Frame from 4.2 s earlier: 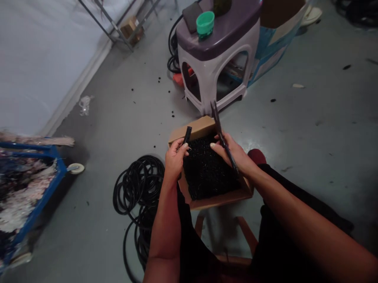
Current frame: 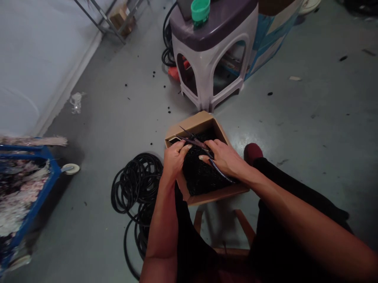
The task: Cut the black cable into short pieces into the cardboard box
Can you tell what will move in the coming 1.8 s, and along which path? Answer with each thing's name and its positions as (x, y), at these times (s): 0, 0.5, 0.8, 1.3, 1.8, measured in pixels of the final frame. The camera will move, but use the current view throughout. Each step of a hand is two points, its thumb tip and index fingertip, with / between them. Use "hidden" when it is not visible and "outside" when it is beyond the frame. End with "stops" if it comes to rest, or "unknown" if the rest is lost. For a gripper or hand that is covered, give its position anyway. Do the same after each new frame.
black cable: (185, 145) (185, 153) (185, 150) (187, 144) (183, 151)
left hand: (190, 145)/(192, 143) (186, 144)/(192, 154) (188, 144)/(192, 153) (189, 144)/(192, 145) (186, 143)/(192, 150)

